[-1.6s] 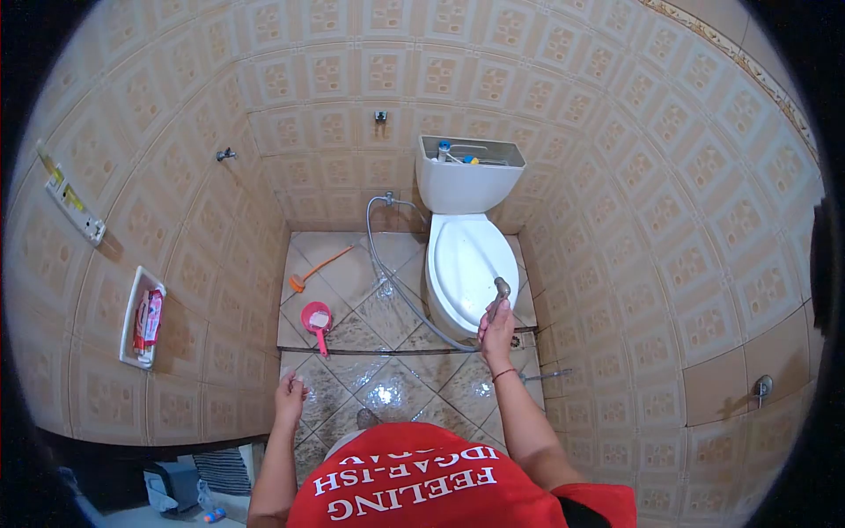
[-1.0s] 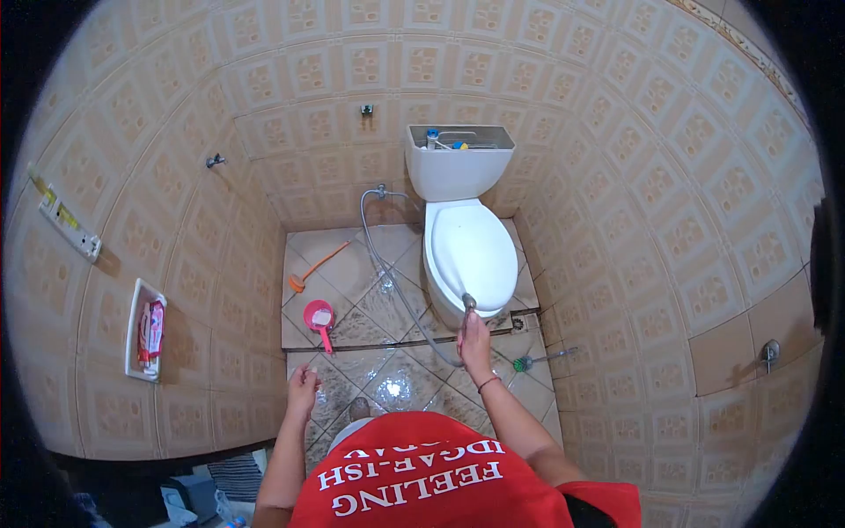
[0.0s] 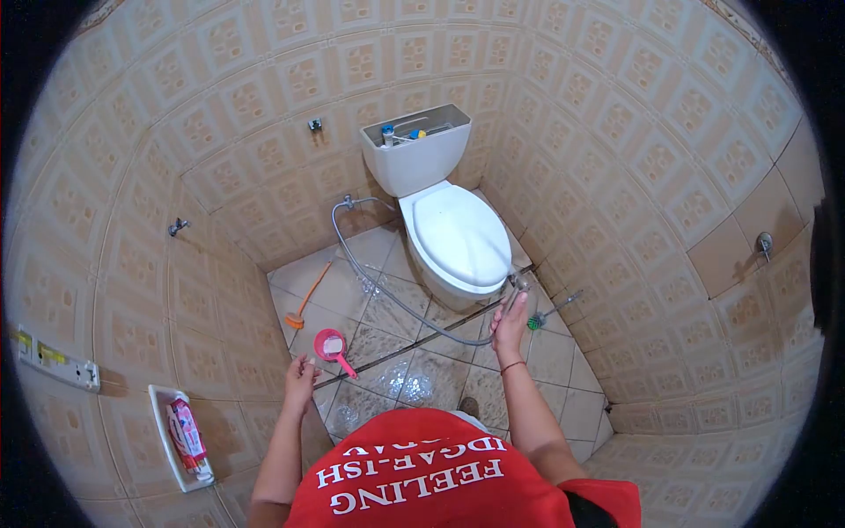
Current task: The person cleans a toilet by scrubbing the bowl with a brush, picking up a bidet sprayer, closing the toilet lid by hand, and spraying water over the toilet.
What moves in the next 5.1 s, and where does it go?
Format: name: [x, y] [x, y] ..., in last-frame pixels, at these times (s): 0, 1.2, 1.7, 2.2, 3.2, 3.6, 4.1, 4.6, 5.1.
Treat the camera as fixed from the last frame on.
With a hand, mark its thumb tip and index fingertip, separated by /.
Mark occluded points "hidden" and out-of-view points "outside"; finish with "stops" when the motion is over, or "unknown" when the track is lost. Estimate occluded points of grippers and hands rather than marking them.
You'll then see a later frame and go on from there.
chrome bidet sprayer with hose: [515, 292] [531, 302] [540, 295] [515, 285] [550, 317] [524, 270] [503, 253] [488, 256] hidden
right hand: [522, 296]/[502, 305] [544, 306]/[521, 311] [551, 301]/[525, 305] [530, 291]/[506, 299] [564, 320]/[539, 322] [537, 272]/[509, 284] [517, 258]/[488, 270] [509, 261]/[484, 274] unknown

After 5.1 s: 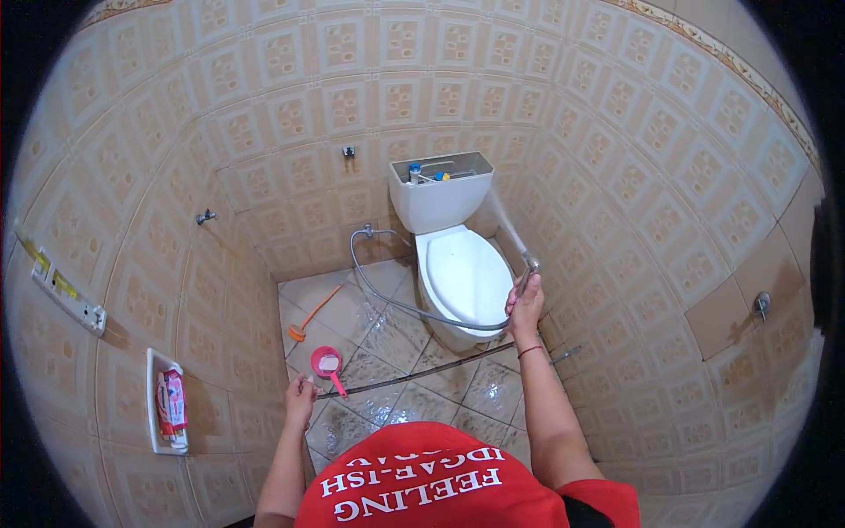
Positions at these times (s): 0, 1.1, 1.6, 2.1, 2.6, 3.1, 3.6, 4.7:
chrome bidet sprayer with hose: hidden [448, 263] [398, 265] [373, 259] [376, 278] [379, 275] [423, 262] [525, 287]
left hand: [308, 380]/[306, 374] [320, 411]/[313, 406] [288, 409]/[284, 404] [279, 401]/[276, 396] [274, 400]/[272, 395] [277, 397]/[275, 394] [297, 395]/[293, 391] [427, 455]/[416, 453]

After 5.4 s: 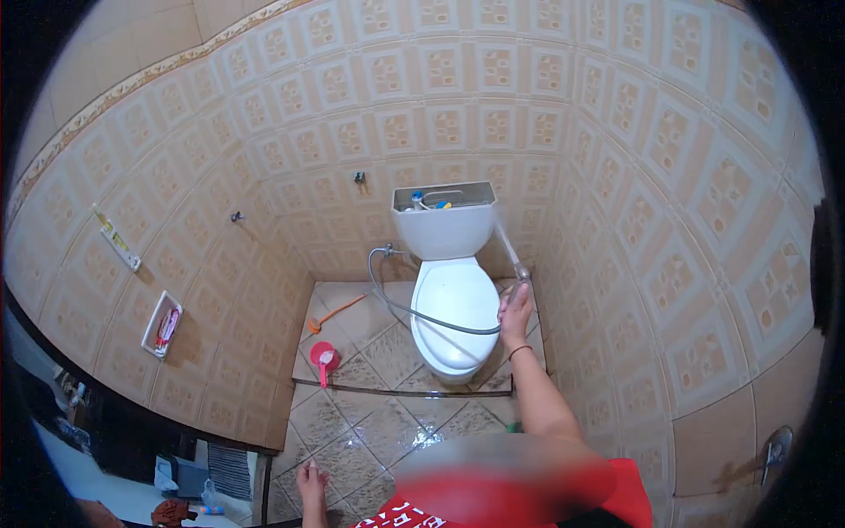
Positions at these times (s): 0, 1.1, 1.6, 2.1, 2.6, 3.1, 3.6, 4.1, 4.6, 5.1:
chrome bidet sprayer with hose: [520, 282] [574, 233] [575, 240] [573, 245] [572, 250] [560, 257] [563, 254] [503, 295] [454, 321] [445, 344]
left hand: [312, 465]/[311, 461] [368, 457]/[357, 454] [378, 448]/[368, 446] [383, 445]/[373, 443] [387, 444]/[372, 442] [372, 450]/[365, 448] [375, 453]/[369, 451] [351, 462]/[347, 458] [310, 470]/[306, 465] [300, 470]/[298, 464]
right hand: [525, 286]/[509, 296] [587, 230]/[568, 237] [585, 236]/[567, 243] unknown

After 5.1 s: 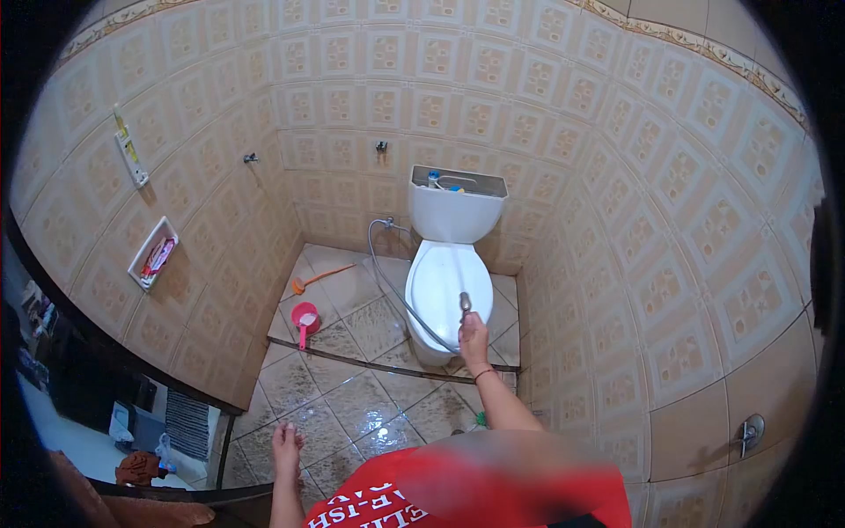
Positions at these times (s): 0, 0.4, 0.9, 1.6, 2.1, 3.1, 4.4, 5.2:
chrome bidet sprayer with hose: [465, 309] [493, 295] [412, 273] [369, 223] [397, 293] [327, 289] [434, 396] [521, 382]
left hand: [290, 427]/[286, 421] [277, 431]/[276, 426] [266, 413]/[266, 410] [254, 366]/[257, 366] [236, 340]/[239, 339] [226, 353]/[231, 353] [256, 339]/[259, 338] [327, 373]/[323, 368]
right hand: [468, 316]/[462, 326] [491, 297]/[481, 308] [411, 277]/[417, 288] [368, 225]/[378, 236] [399, 298]/[392, 307] [323, 287]/[335, 300] [450, 402]/[430, 393] [534, 387]/[515, 379]

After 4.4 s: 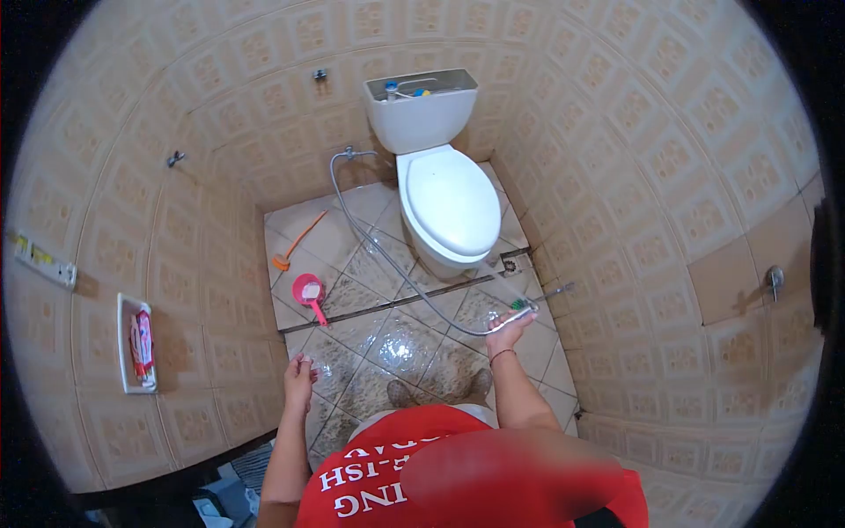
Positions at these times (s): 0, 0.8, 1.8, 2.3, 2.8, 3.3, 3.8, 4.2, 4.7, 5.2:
chrome bidet sprayer with hose: [518, 315] [578, 269] [576, 202] [577, 187] [564, 188] [569, 198] [556, 223] [468, 266] [362, 256] [389, 240]
left hand: [306, 359]/[303, 353] [424, 354]/[409, 349] [441, 354]/[426, 349] [444, 354]/[428, 349] [441, 359]/[425, 356] [438, 366]/[423, 363] [425, 367]/[410, 363] [383, 384]/[374, 378] [319, 408]/[317, 402] [306, 404]/[304, 398]
right hand: [537, 315]/[513, 315] [590, 269]/[572, 268] [581, 204]/[565, 217] [590, 192]/[573, 204] [574, 195]/[557, 209] [586, 204]/[564, 211] [570, 223]/[553, 239] [482, 250]/[487, 271] [369, 242]/[380, 270] [391, 230]/[408, 253]

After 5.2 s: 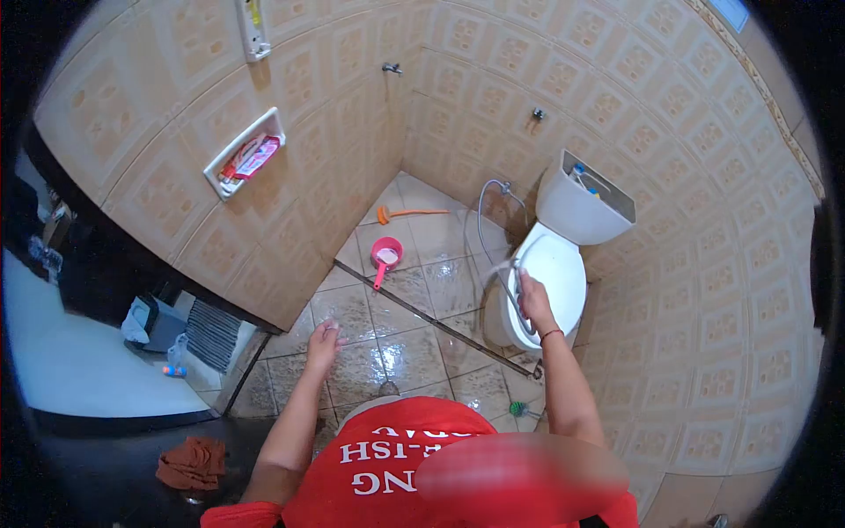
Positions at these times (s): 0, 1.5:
chrome bidet sprayer with hose: [518, 273] [645, 355]
left hand: [333, 327]/[332, 322] [419, 348]/[414, 345]
right hand: [526, 268]/[521, 294] [653, 359]/[636, 357]

